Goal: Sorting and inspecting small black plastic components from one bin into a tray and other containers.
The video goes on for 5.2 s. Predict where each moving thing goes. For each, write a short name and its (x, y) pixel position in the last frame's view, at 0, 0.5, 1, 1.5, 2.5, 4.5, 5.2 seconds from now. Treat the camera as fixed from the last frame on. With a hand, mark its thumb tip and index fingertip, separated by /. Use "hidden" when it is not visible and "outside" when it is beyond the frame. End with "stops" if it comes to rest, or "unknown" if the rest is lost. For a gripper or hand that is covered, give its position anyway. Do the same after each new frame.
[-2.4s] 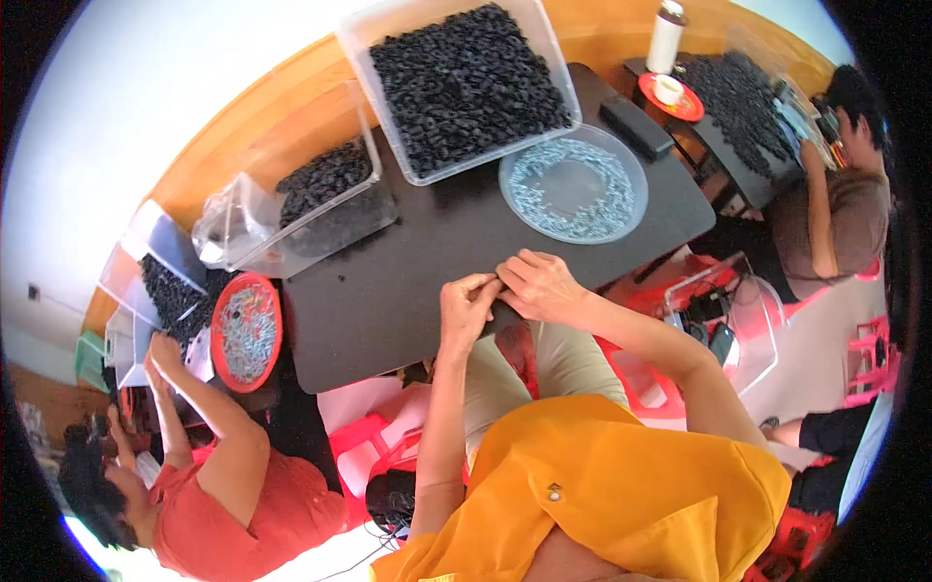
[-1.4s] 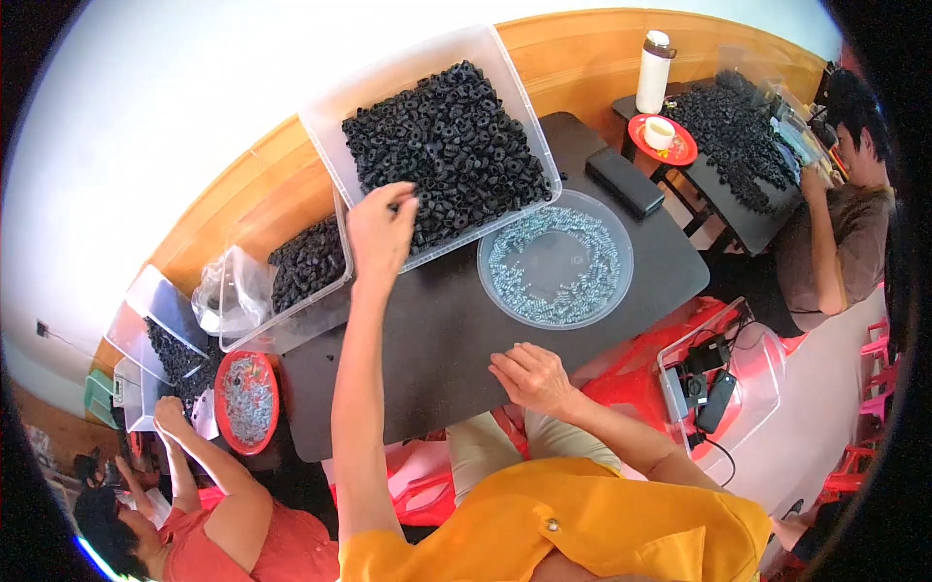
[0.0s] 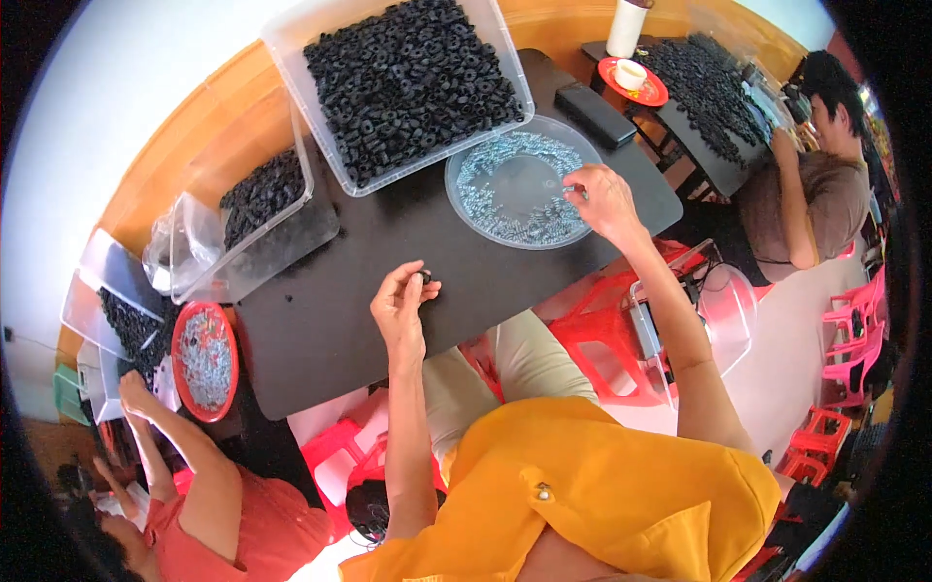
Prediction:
small black plastic ring: (424, 275) (429, 278) (423, 279) (436, 283) (438, 284) (445, 290) (435, 283)
small silvery-blue metal pin: (565, 189) (547, 187) (528, 188) (442, 280) hidden hidden hidden
small black plastic component: hidden hidden hidden hidden hidden (395, 68) (457, 273)
left hand: (416, 273)/(418, 262) (422, 276)/(424, 265) (418, 279)/(418, 269) (431, 287)/(425, 279) (436, 291)/(431, 283) (438, 293)/(439, 284) (433, 290)/(432, 275)
right hand: (571, 195)/(570, 187) (550, 187)/(548, 185) (535, 179)/(530, 183) (453, 276)/(449, 273) (452, 283)/(449, 276) (400, 74)/(397, 69) (463, 273)/(456, 269)

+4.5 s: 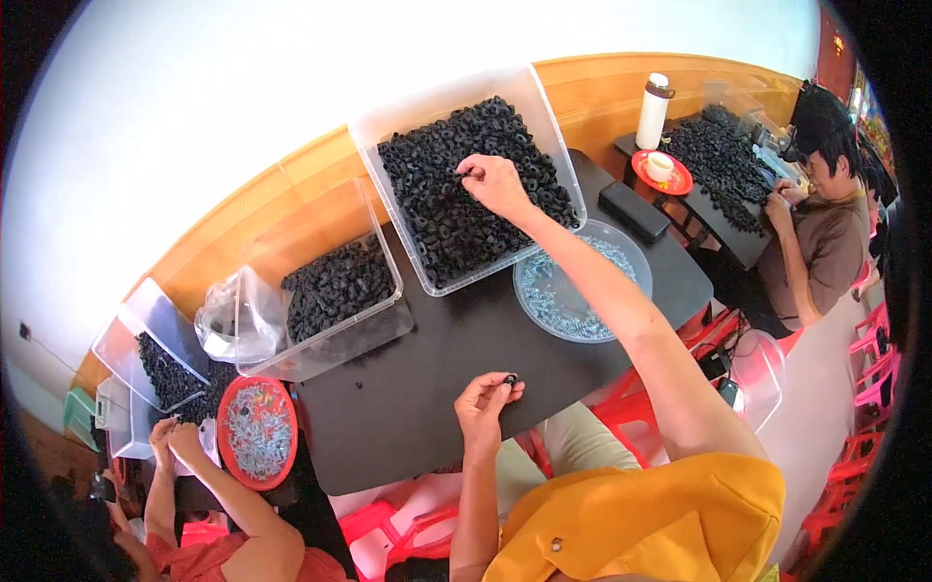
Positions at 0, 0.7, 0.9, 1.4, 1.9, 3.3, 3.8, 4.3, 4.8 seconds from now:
small black plastic component: (462, 175) (525, 365) (517, 370) hidden hidden hidden hidden hidden hidden
right hand: (466, 181)/(463, 175) (530, 365)/(524, 361) (526, 370)/(520, 366) (528, 373)/(528, 368) (519, 379)/(522, 375) (516, 388)/(518, 380) (518, 398)/(512, 382) (511, 398)/(506, 382) (515, 383)/(512, 367)

